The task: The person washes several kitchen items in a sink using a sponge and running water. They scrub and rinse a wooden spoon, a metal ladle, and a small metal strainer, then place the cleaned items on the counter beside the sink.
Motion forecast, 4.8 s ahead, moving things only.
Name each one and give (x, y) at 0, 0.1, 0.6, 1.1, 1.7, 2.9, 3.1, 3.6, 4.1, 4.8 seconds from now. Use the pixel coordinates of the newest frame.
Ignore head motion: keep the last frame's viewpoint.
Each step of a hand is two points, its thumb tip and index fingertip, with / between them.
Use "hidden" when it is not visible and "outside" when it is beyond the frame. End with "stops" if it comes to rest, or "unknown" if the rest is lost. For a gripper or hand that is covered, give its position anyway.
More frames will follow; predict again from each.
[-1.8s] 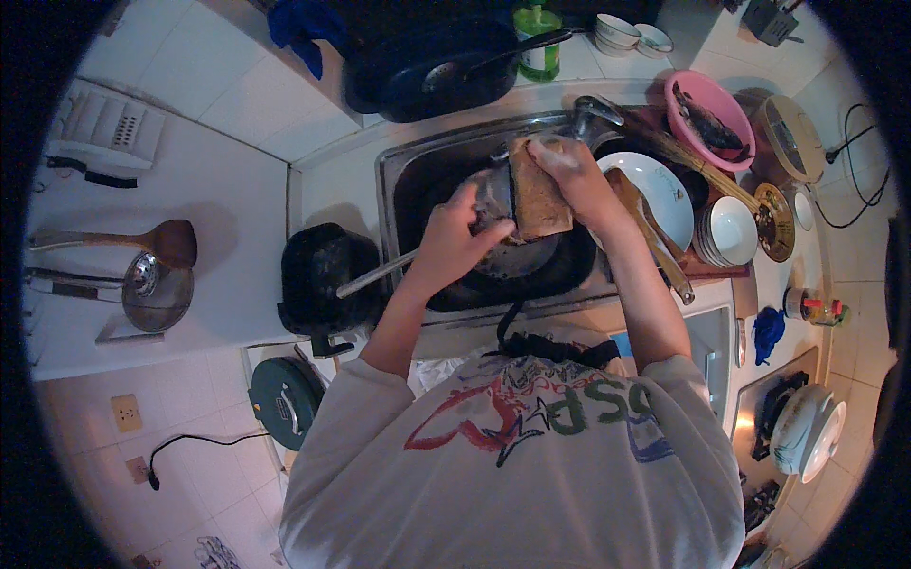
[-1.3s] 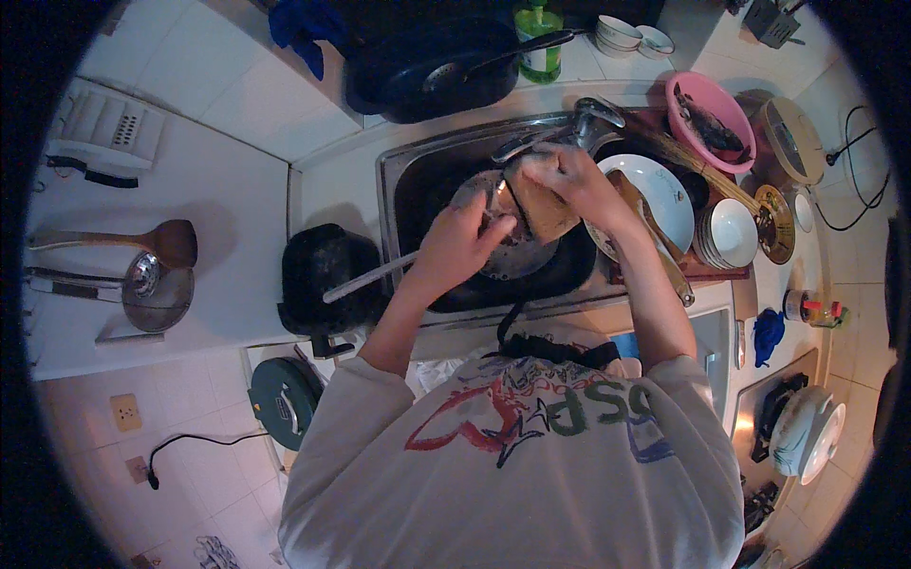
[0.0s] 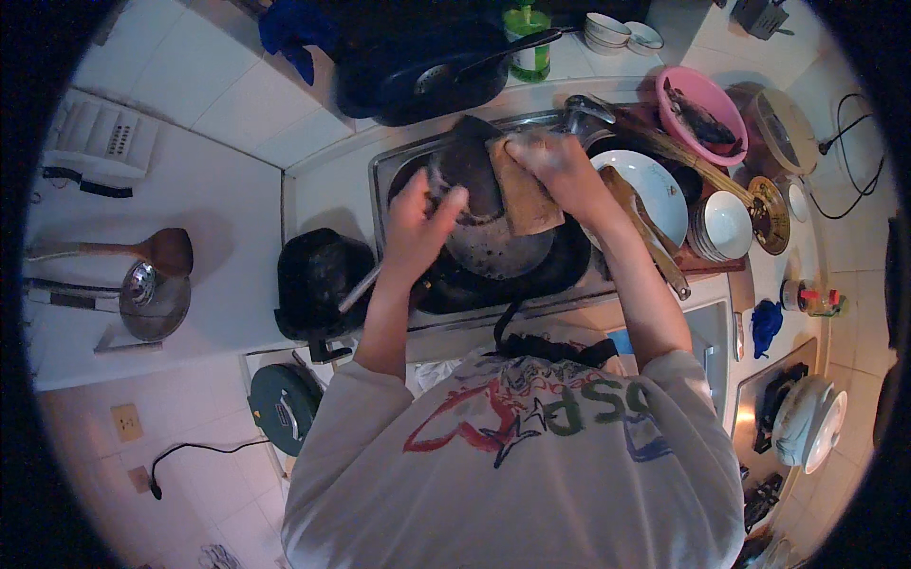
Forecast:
long-handled metal spatula: (467, 171) (469, 170) (467, 165) (466, 164) (476, 170) (497, 144) (504, 139) (501, 157) (535, 225) (514, 232)
tan dish sponge: (524, 192) (528, 191) (528, 193) (529, 195) (538, 204) (533, 171) (515, 198) (514, 207) (533, 180) (520, 192)
left hand: (464, 194)/(457, 181) (470, 196)/(460, 179) (465, 193)/(453, 178) (457, 197)/(454, 182) (458, 189)/(462, 184) (492, 197)/(494, 206) (495, 210)/(491, 230) (486, 228)/(478, 240) (507, 231)/(496, 244) (505, 241)/(504, 246)
right hand: (511, 147)/(514, 155) (510, 154)/(515, 159) (512, 158)/(517, 159) (511, 162)/(511, 160) (526, 169)/(526, 170) (534, 138)/(527, 133) (506, 166)/(522, 137) (495, 190)/(514, 123) (540, 131)/(551, 117) (492, 176)/(508, 180)

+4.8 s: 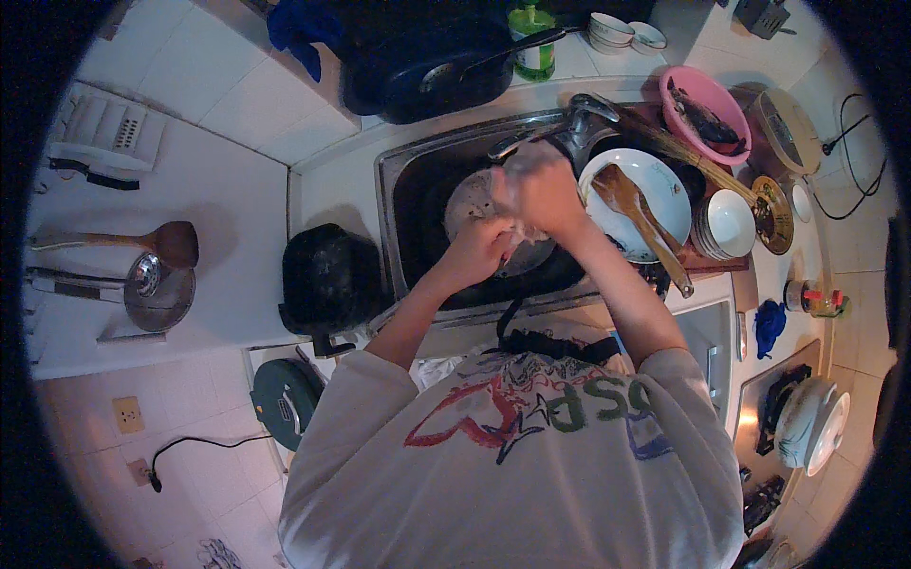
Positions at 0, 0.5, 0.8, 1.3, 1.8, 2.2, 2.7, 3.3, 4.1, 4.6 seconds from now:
long-handled metal spatula: (518, 228) (520, 209) (515, 171) (514, 157) (515, 166) (515, 191) (520, 175) (500, 163) (528, 220) (536, 200)
tan dish sponge: (524, 188) (532, 191) (541, 192) (534, 175) (535, 174) (534, 160) (545, 182) (513, 191) (545, 179) (559, 156)
left hand: (510, 237)/(508, 241) (507, 233)/(507, 238) (504, 223)/(506, 233) (500, 218)/(504, 227) (499, 234)/(501, 239) (501, 243)/(503, 243) (509, 230)/(511, 236) (498, 219)/(511, 205) (478, 206)/(522, 176) (524, 210)/(518, 166)
right hand: (496, 172)/(513, 175) (523, 182)/(514, 153) (515, 220)/(498, 201) (506, 192)/(494, 174) (477, 206)/(475, 183) (527, 133)/(528, 140) (547, 163)/(555, 132) (503, 157)/(497, 111) (536, 172)/(526, 153) (549, 150)/(549, 141)

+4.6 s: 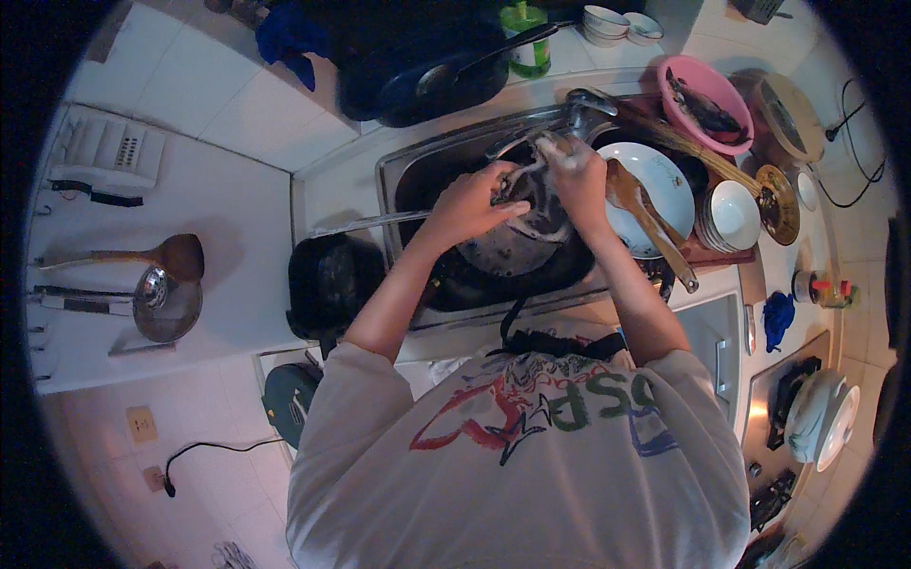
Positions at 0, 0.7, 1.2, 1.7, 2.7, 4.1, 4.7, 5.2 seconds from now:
long-handled metal spatula: (534, 199) (528, 202) (524, 181) (536, 195) (529, 222) (500, 203) (419, 272) (370, 314)
tan dish sponge: (555, 154) (542, 204) (543, 174) (543, 188) (532, 182) hidden (422, 281) (380, 294)
left hand: (523, 210)/(515, 165) (511, 201)/(494, 193) (504, 185)/(491, 184) (486, 178)/(489, 166) (474, 186)/(493, 172) (488, 214)/(477, 157) (380, 264)/(386, 234) (327, 307)/(351, 249)
right hand: (544, 148)/(545, 139) (536, 210)/(525, 191) (541, 178)/(542, 164) (538, 217)/(519, 183) (547, 223)/(524, 188) (487, 239)/(476, 192) (427, 309)/(404, 271) (402, 335)/(361, 304)

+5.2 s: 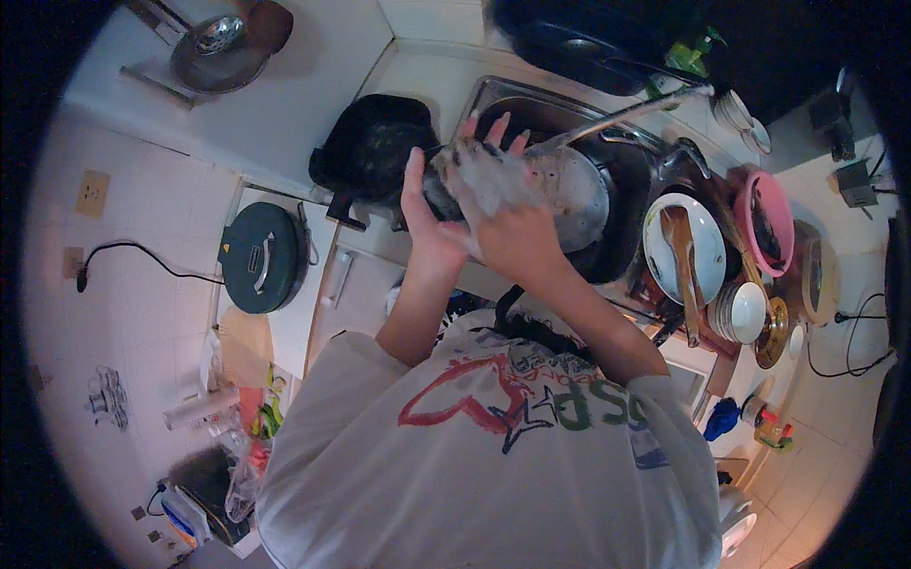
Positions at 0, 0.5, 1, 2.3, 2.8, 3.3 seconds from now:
long-handled metal spatula: (448, 185) (476, 154) (566, 162) (593, 168) (574, 163) (581, 148)
tan dish sponge: (470, 174) (507, 151) (599, 157) (633, 155) (605, 164) (611, 137)
left hand: (412, 151)/(472, 116) (444, 137)/(489, 104) (561, 152)/(566, 118) (584, 134)/(566, 145) (575, 116)/(556, 126) (552, 99)/(547, 110)
right hand: (457, 226)/(449, 170) (499, 194)/(497, 141) (593, 183)/(596, 168) (621, 144)/(615, 152) (599, 136)/(594, 130) (592, 140)/(594, 127)

